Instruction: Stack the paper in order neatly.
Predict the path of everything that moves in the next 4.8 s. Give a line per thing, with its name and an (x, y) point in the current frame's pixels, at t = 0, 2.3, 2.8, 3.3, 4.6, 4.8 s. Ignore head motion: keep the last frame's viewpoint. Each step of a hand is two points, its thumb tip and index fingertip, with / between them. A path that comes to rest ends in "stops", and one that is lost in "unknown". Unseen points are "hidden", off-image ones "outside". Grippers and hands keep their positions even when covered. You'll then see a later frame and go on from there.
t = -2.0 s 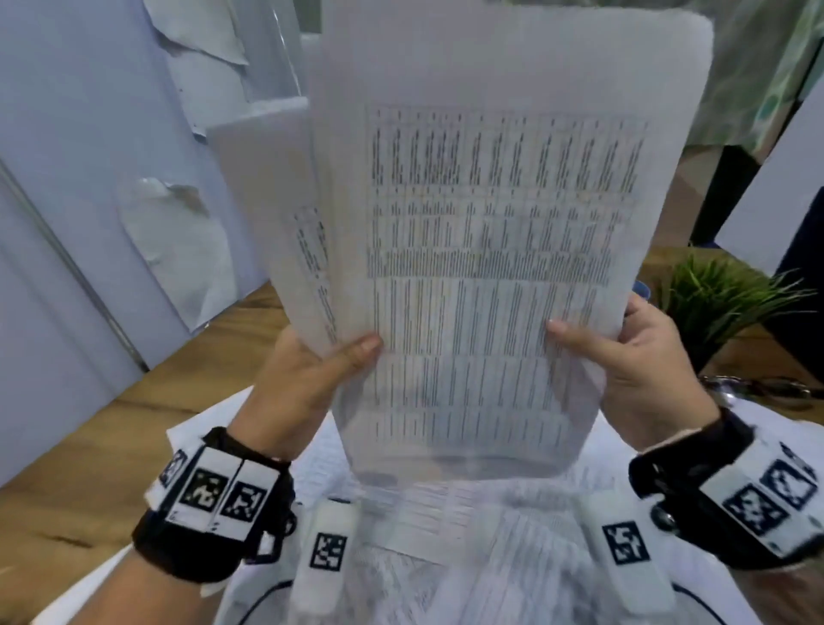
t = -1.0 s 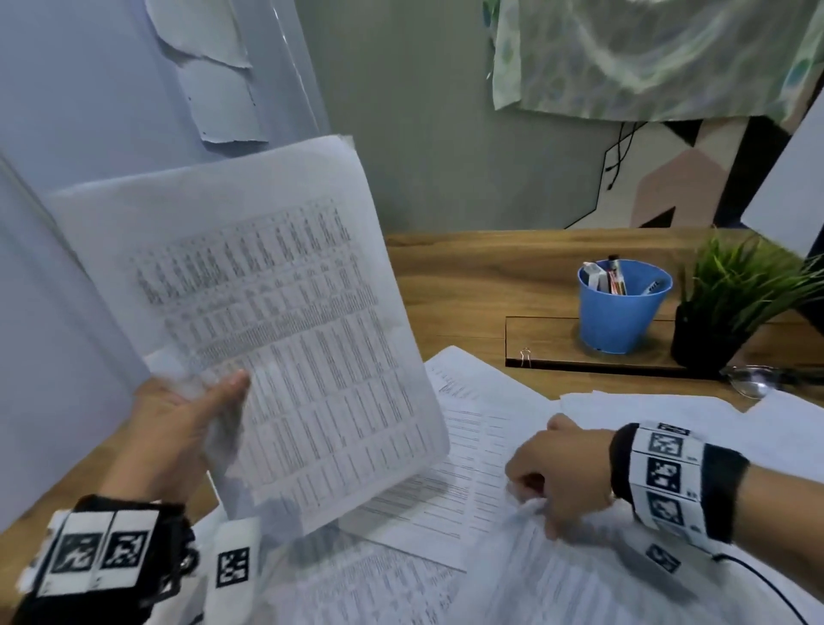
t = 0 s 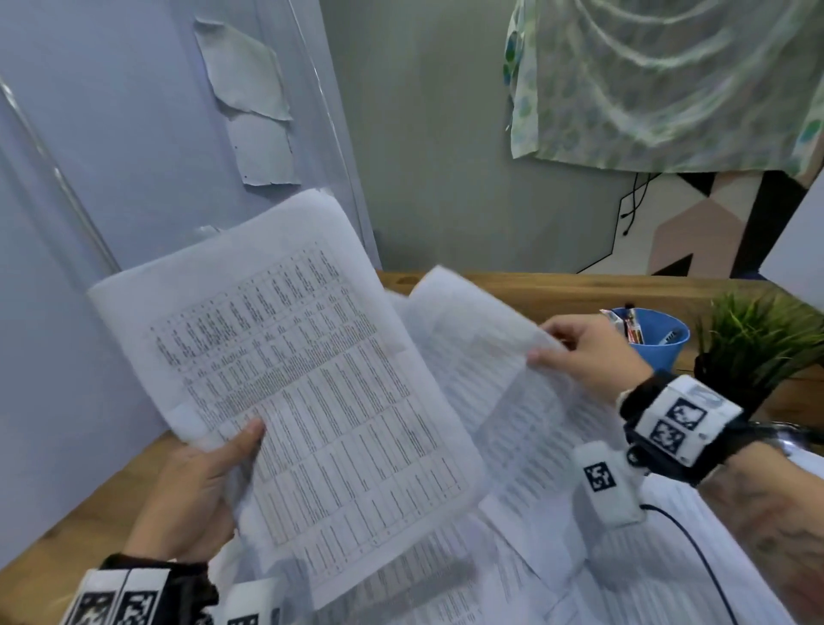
stack of printed papers: (303, 393) hidden hidden (390, 403) (344, 384) (344, 384)
printed table sheet: (521, 412) outside (702, 624) outside hidden hidden
right hand: (526, 360)/(526, 350) (814, 534)/outside (731, 531)/(759, 531) outside (622, 601)/(585, 534) (620, 596)/(598, 546)

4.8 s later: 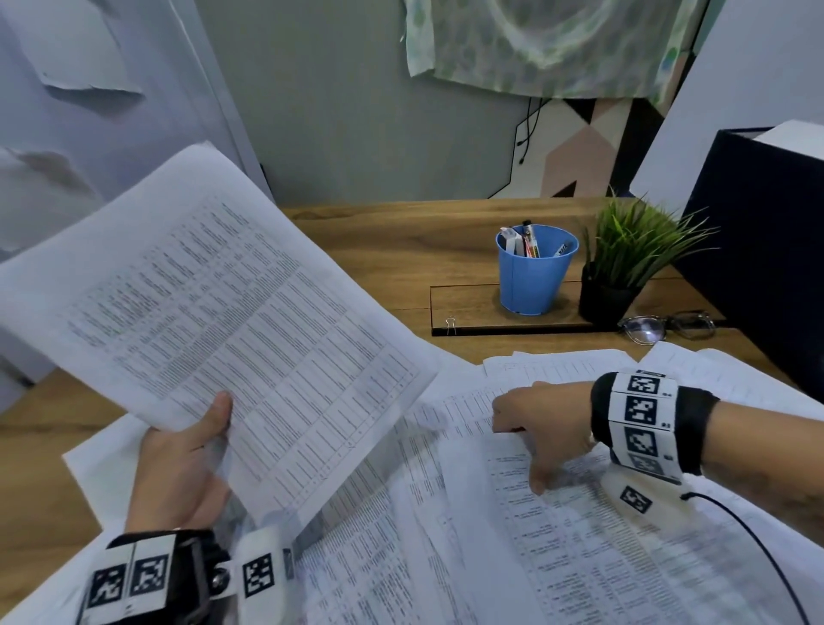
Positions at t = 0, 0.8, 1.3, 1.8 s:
stack of printed papers: (221, 332) (224, 340) (324, 341) (403, 252)
printed text sheet: (566, 541) (522, 429) (451, 245) hidden
left hand: (221, 387)/(224, 363) (219, 397)/(217, 362) (297, 398)/(302, 355) (333, 328)/(280, 262)
right hand: (525, 488)/(506, 448) (485, 354)/(476, 333) (445, 233)/(432, 241) (499, 267)/(484, 228)

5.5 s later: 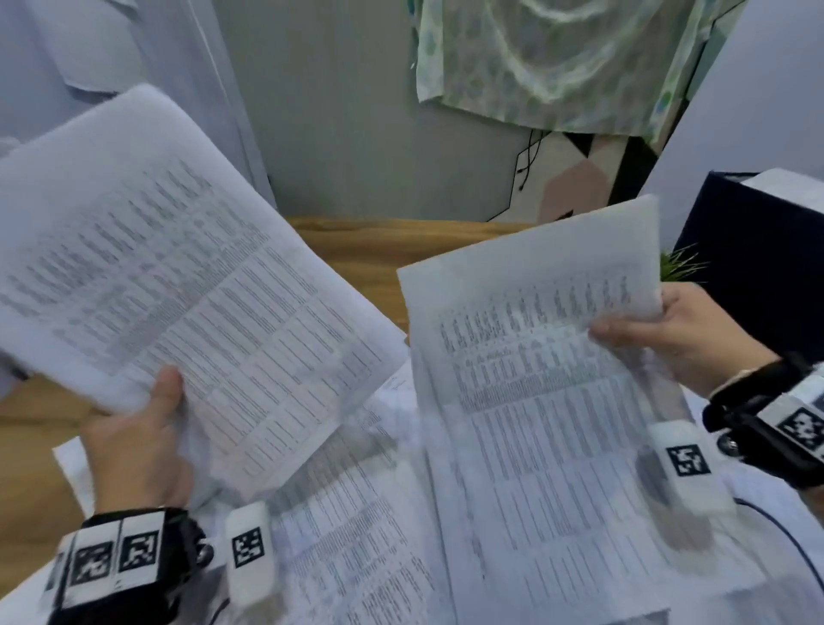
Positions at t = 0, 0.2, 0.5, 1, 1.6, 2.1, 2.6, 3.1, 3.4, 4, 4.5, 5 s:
stack of printed papers: hidden (188, 304) (302, 326) (470, 299) (510, 331) (452, 337) (417, 319) (375, 315) (356, 313) (353, 334) (344, 319) (348, 328)
few printed table sheets: (554, 412) (561, 367) (470, 334) (513, 293) hidden hidden hidden hidden hidden hidden hidden hidden
printed table sheet: hidden hidden hidden hidden hidden outside outside (730, 534) (756, 415) hidden hidden hidden
few printed table sheets: hidden hidden hidden hidden hidden (741, 544) (741, 544) (741, 544) (741, 544) (620, 505) (736, 370) (670, 467)
right hand: (593, 335)/(584, 317) (621, 289)/(609, 272) (541, 279)/(537, 250) (578, 256)/(598, 206) (611, 292)/(588, 247) (755, 594)/(668, 514) (751, 607)/(647, 519) (696, 434)/(690, 428) (760, 338)/(771, 338) (598, 447)/(624, 396) (772, 293)/(757, 285) (703, 375)/(696, 353)

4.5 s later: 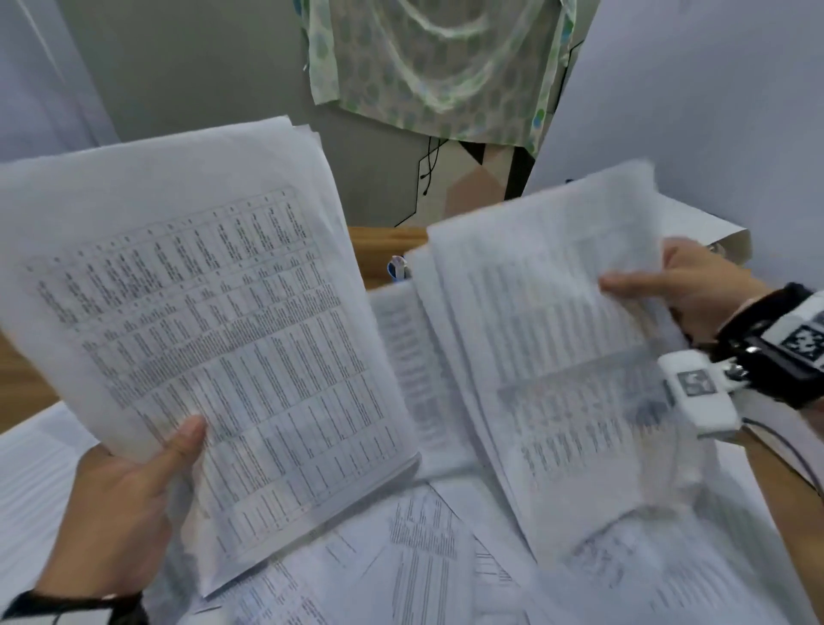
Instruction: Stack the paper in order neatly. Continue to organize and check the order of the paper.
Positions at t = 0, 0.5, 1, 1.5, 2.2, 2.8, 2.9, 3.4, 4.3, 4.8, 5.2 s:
stack of printed papers: (212, 341) (209, 353) (203, 349) (198, 356) (194, 362) (198, 362) (194, 365) (212, 374) (332, 312) (311, 333) (309, 359)
few printed table sheets: (566, 361) (542, 450) (583, 562) (582, 538) hidden hidden hidden hidden hidden hidden hidden
bunch of printed table sheets: (412, 374) (412, 374) (412, 374) (412, 374) (450, 431) (459, 425) (452, 411) (463, 261) (322, 308) hidden hidden
left hand: (197, 426)/(201, 420) (184, 414)/(191, 388) (182, 419)/(188, 407) (183, 416)/(184, 405) (171, 414)/(172, 406) (174, 415)/(178, 409) (171, 413)/(174, 407) (176, 418)/(189, 411) (242, 371)/(228, 306) (238, 298)/(234, 268) (234, 353)/(240, 304)
right hand: (599, 287)/(592, 279) (565, 361)/(559, 342) (527, 514)/(435, 511) (503, 495)/(491, 506) (447, 389)/(460, 371) (451, 388)/(455, 371) (459, 368)/(465, 358) (534, 208)/(520, 218) (417, 284)/(406, 247) (369, 296)/(362, 256) (409, 259)/(464, 137)

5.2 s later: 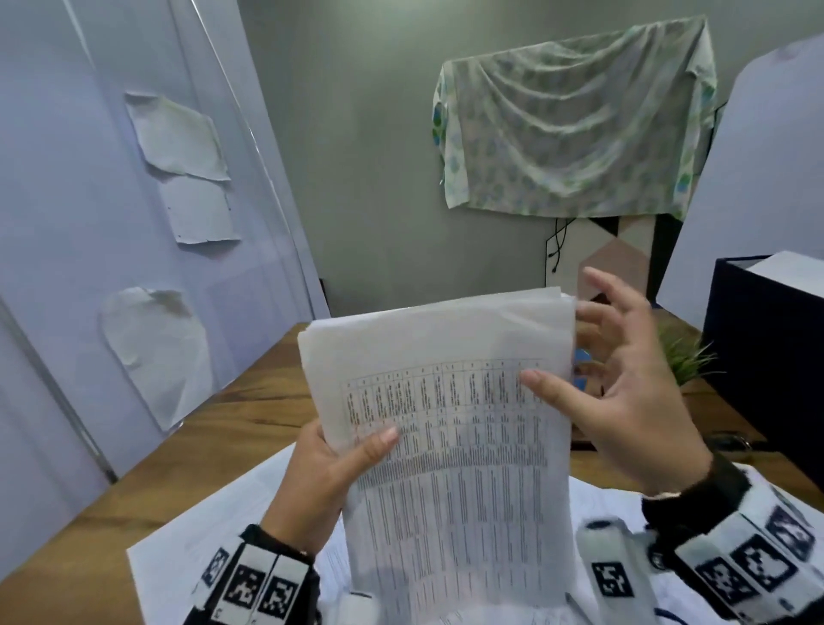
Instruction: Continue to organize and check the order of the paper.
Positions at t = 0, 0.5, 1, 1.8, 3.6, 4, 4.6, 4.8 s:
stack of printed papers: (451, 451) (454, 452) (447, 460) (452, 458) hidden hidden (374, 460) (374, 465)
few printed table sheets: hidden hidden hidden hidden (737, 585) outside (705, 610) (703, 504)
left hand: (402, 444)/(402, 403) (391, 470)/(393, 421) (385, 460)/(400, 428) (412, 507)/(415, 459) unknown
right hand: (529, 378)/(572, 277) (517, 361)/(507, 306) (472, 359)/(470, 288) (538, 402)/(511, 356) (742, 480)/(757, 479) (754, 624)/(793, 543) (770, 595)/(757, 565) (798, 471)/(789, 470)

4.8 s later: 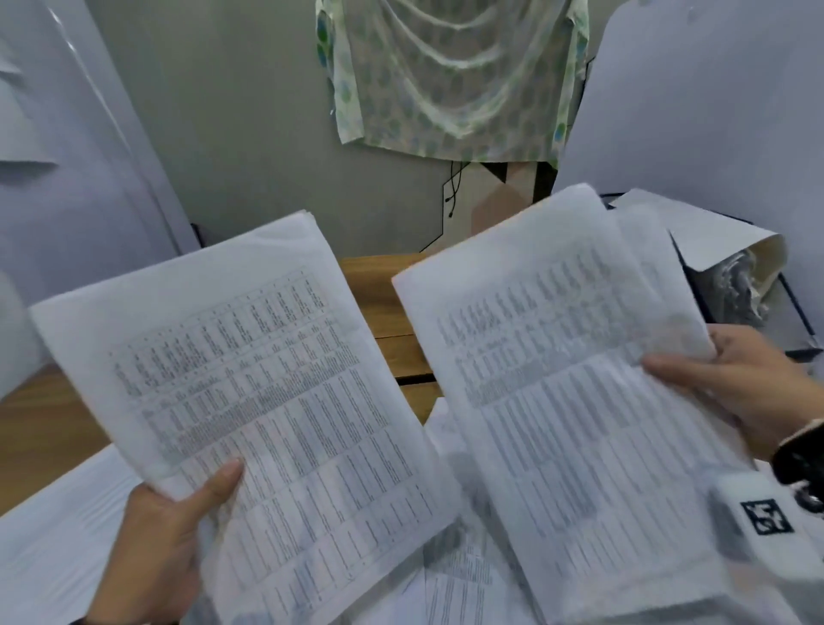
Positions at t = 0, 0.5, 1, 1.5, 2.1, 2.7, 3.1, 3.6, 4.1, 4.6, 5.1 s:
stack of printed papers: (257, 419) (226, 396) (325, 356) (331, 386) (329, 391) (219, 352) (139, 351) (33, 344) outside outside (43, 386)
few printed table sheets: (573, 406) (398, 402) (347, 322) hidden hidden hidden hidden hidden hidden hidden hidden
printed table sheet: (463, 573) (463, 573) (463, 573) (463, 573) (463, 573) (467, 552) (460, 541) (468, 506) (458, 446) hidden hidden
printed table sheet: hidden hidden hidden hidden outside outside outside outside outside (361, 577) (462, 525)
left hand: (240, 464)/(246, 441) (319, 489)/(313, 443) (193, 436)/(284, 416) (333, 473)/(307, 409) (299, 450)/(294, 429) (219, 424)/(218, 396) (136, 445)/(135, 392) (11, 422)/(28, 407) outside outside outside/(26, 424)
right hand: (644, 367)/(638, 367) (472, 375)/(456, 362) (451, 365)/(449, 331) (419, 390)/(411, 361) (551, 503)/(534, 422) (446, 495)/(471, 441) (455, 440)/(472, 449) (468, 384)/(475, 363) (290, 599)/(311, 454) (437, 491)/(432, 473) (522, 455)/(524, 457)

